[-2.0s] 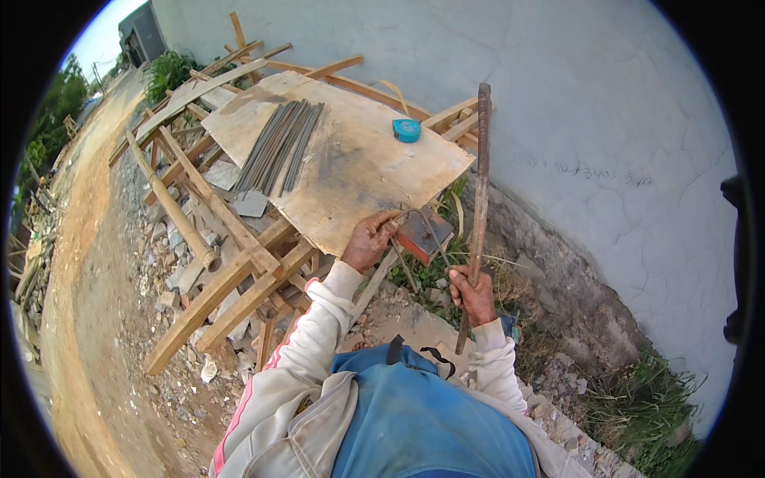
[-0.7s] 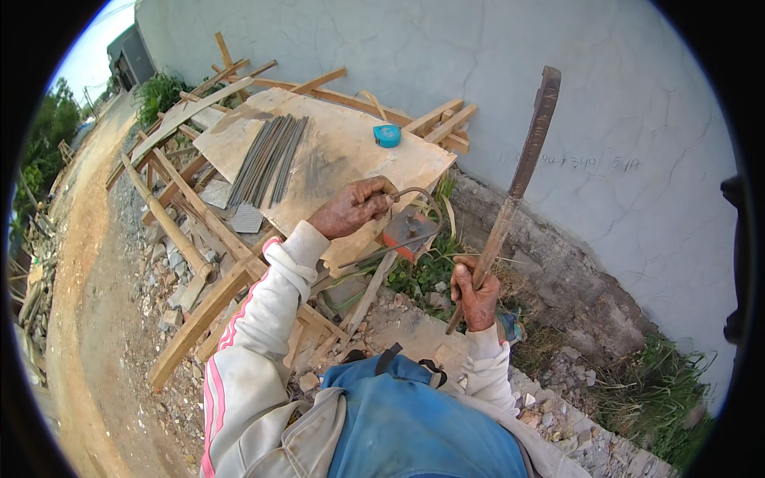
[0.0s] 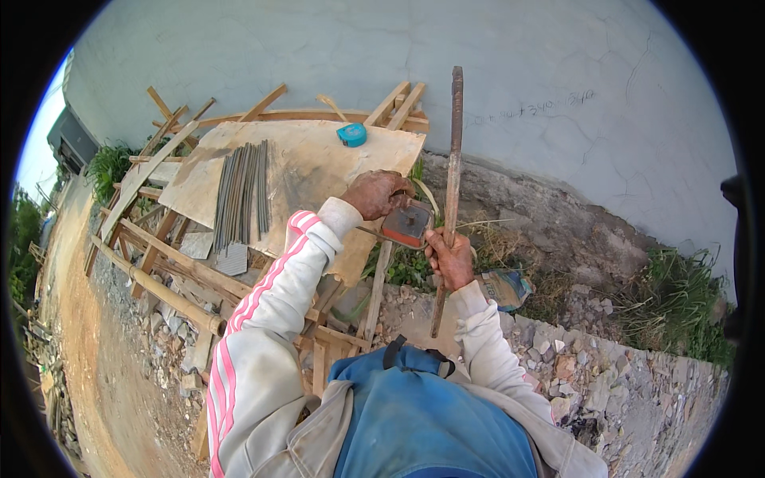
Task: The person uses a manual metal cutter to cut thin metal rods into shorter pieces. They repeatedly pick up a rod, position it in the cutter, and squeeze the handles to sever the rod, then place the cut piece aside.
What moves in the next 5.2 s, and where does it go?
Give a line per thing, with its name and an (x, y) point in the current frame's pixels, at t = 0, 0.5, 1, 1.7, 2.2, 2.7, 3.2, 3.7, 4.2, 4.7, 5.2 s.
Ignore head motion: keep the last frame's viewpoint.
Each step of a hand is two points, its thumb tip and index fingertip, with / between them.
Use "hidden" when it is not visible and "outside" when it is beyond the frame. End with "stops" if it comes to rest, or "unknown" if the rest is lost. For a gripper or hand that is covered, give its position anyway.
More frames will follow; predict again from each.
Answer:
long rusty steel bending lever: (452, 203) (445, 222) (455, 219) (461, 298) (477, 301) (468, 298) (470, 304) (461, 309) (450, 316) (463, 293) (458, 283)
thin bent metal rod: (424, 233) (419, 228) (416, 229) (413, 231) (415, 231) (414, 228) (409, 224) (413, 225) (411, 222) (415, 227) (416, 227)
left hand: (404, 200)/(407, 192) (386, 233)/(386, 224) (391, 250)/(390, 240) (382, 243)/(384, 236) (383, 242)/(387, 234) (382, 240)/(384, 232) (399, 250)/(400, 239) (399, 245)/(397, 235) (396, 243)/(395, 232) (396, 223)/(396, 211) (395, 213)/(396, 205)
right hand: (430, 232)/(428, 239) (426, 234)/(427, 245) (446, 256)/(455, 269) (481, 352)/(486, 362) (494, 339)/(505, 353) (487, 341)/(496, 354) (482, 340)/(491, 358) (470, 344)/(480, 364) (456, 350)/(467, 367) (463, 342)/(475, 354) (448, 324)/(456, 337)

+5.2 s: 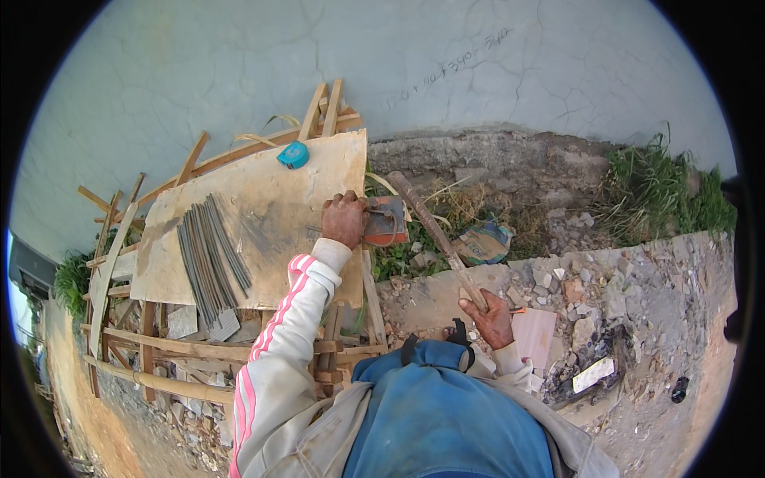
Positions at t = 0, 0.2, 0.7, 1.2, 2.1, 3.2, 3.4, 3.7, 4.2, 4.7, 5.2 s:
long rusty steel bending lever: (454, 259) (456, 256) (469, 241) (448, 210) (413, 196) (446, 247) (441, 252) (440, 260) (438, 280) (438, 286) (426, 294)
thin bent metal rod: (391, 222) (393, 221) (402, 202) (371, 149) (372, 217) (389, 215) stops
left hand: (366, 217)/(363, 208) (364, 213)/(362, 204) (370, 194)/(372, 189) (358, 206)/(360, 191) (383, 247)/(396, 244) (392, 246)/(405, 244) (392, 247)/(406, 244) (392, 247)/(406, 244) (387, 247)/(410, 243) (379, 244)/(408, 245) (374, 245)/(400, 244)
right hand: (461, 301)/(473, 310) (461, 301)/(471, 307) (466, 293)/(471, 293) (438, 247)/(430, 239) (429, 224)/(433, 227) (480, 268)/(488, 269) (475, 272)/(484, 274) (470, 282)/(482, 289) (457, 305)/(466, 313) (460, 301)/(450, 310) (444, 318)/(435, 314)

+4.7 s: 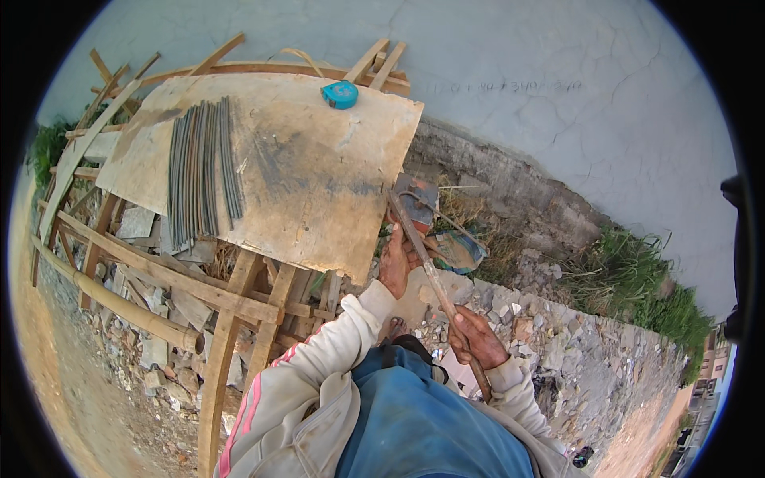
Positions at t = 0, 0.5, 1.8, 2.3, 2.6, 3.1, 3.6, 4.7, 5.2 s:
long rusty steel bending lever: (440, 290) (424, 293) (445, 184) (427, 183) (429, 184) (482, 203) (483, 221) (483, 192) (490, 192)
thin bent metal rod: (416, 198) (415, 197) (395, 184) (379, 189) (374, 187) (380, 191) (387, 191) stops
left hand: (394, 224)/(419, 236) (388, 222)/(412, 231) (388, 216)/(387, 219) (366, 219)/(354, 217) (362, 199)/(356, 192) (361, 199)/(357, 196) (367, 200)/(362, 197) stops
right hand: (458, 313)/(441, 316) (436, 323)/(424, 315) (449, 219)/(451, 224) (435, 216)/(437, 209) (436, 215)/(436, 211) (498, 236)/(498, 232) (502, 231)/(508, 235) (490, 197)/(498, 190) (495, 197)/(504, 190)

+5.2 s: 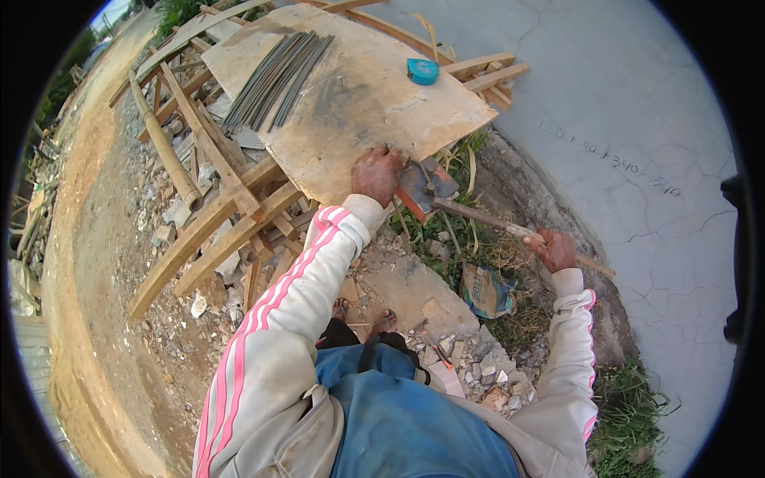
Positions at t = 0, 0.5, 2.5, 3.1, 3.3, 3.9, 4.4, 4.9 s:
long rusty steel bending lever: (524, 233) (501, 281) (453, 339) (456, 333) (454, 328) (457, 334) (432, 337) (409, 331)
left hand: (397, 164)/(394, 160) (400, 162)/(397, 157) (407, 221)/(401, 183) (406, 232)/(405, 182) (405, 232)/(404, 182) (407, 233)/(409, 183) (403, 225)/(407, 189) (399, 215)/(408, 188)
right hand: (524, 239)/(541, 241) (494, 284)/(509, 302) (436, 415)/(438, 432) (440, 401)/(442, 414) (438, 402)/(441, 416) (437, 406)/(442, 420) (398, 406)/(401, 423) (369, 400)/(367, 420)

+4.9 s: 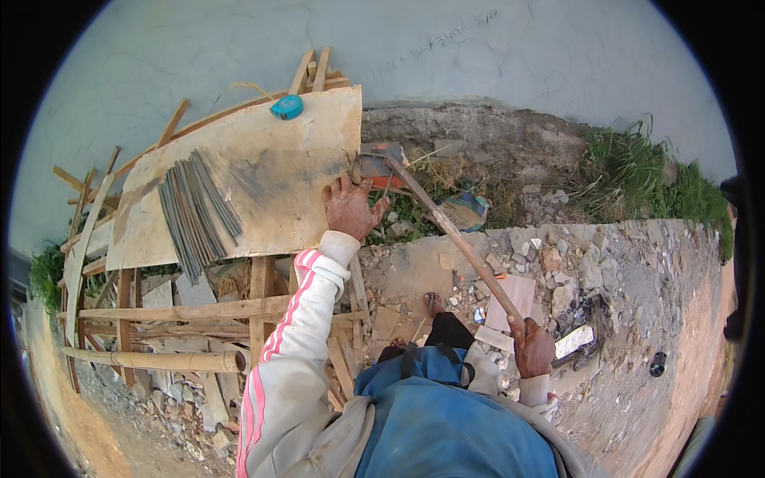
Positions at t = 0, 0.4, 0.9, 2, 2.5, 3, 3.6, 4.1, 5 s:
long rusty steel bending lever: (472, 257) (472, 245) (411, 160) (411, 108) (377, 119) (372, 123) (376, 120) (374, 124) (462, 168)
thin bent metal rod: (375, 157) (370, 157) (364, 165) (359, 150) (360, 165) (365, 166) stops
left hand: (383, 201)/(367, 181) (385, 202)/(360, 180) (345, 182)/(338, 180) (351, 180)/(337, 162) (345, 189)/(340, 204) (350, 194)/(340, 202) (348, 193)/(343, 190) (349, 194)/(343, 188) (352, 188)/(347, 181)
right hand: (509, 319)/(522, 336) (519, 305)/(532, 320) (417, 227)/(425, 241) (398, 170)/(395, 177) (396, 165)/(401, 169) (394, 165)/(402, 169) (393, 165)/(399, 169) (392, 168)/(397, 172) (490, 185)/(498, 183)

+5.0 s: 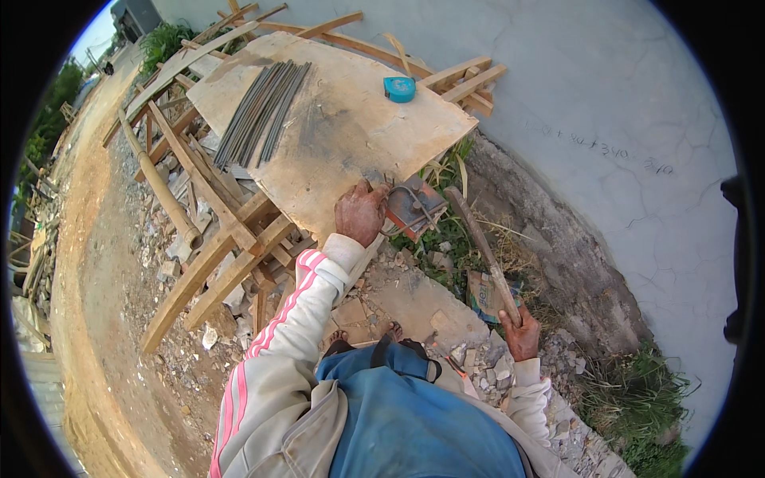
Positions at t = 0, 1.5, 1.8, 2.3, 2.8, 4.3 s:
long rusty steel bending lever: (496, 272) (525, 233) (522, 232) (517, 234) (519, 235) (519, 276)
right hand: (500, 311)/(510, 315) (548, 238)/(559, 238) (543, 232)/(557, 239) (539, 235)/(552, 242) (539, 234)/(550, 243) (527, 298)/(544, 301)

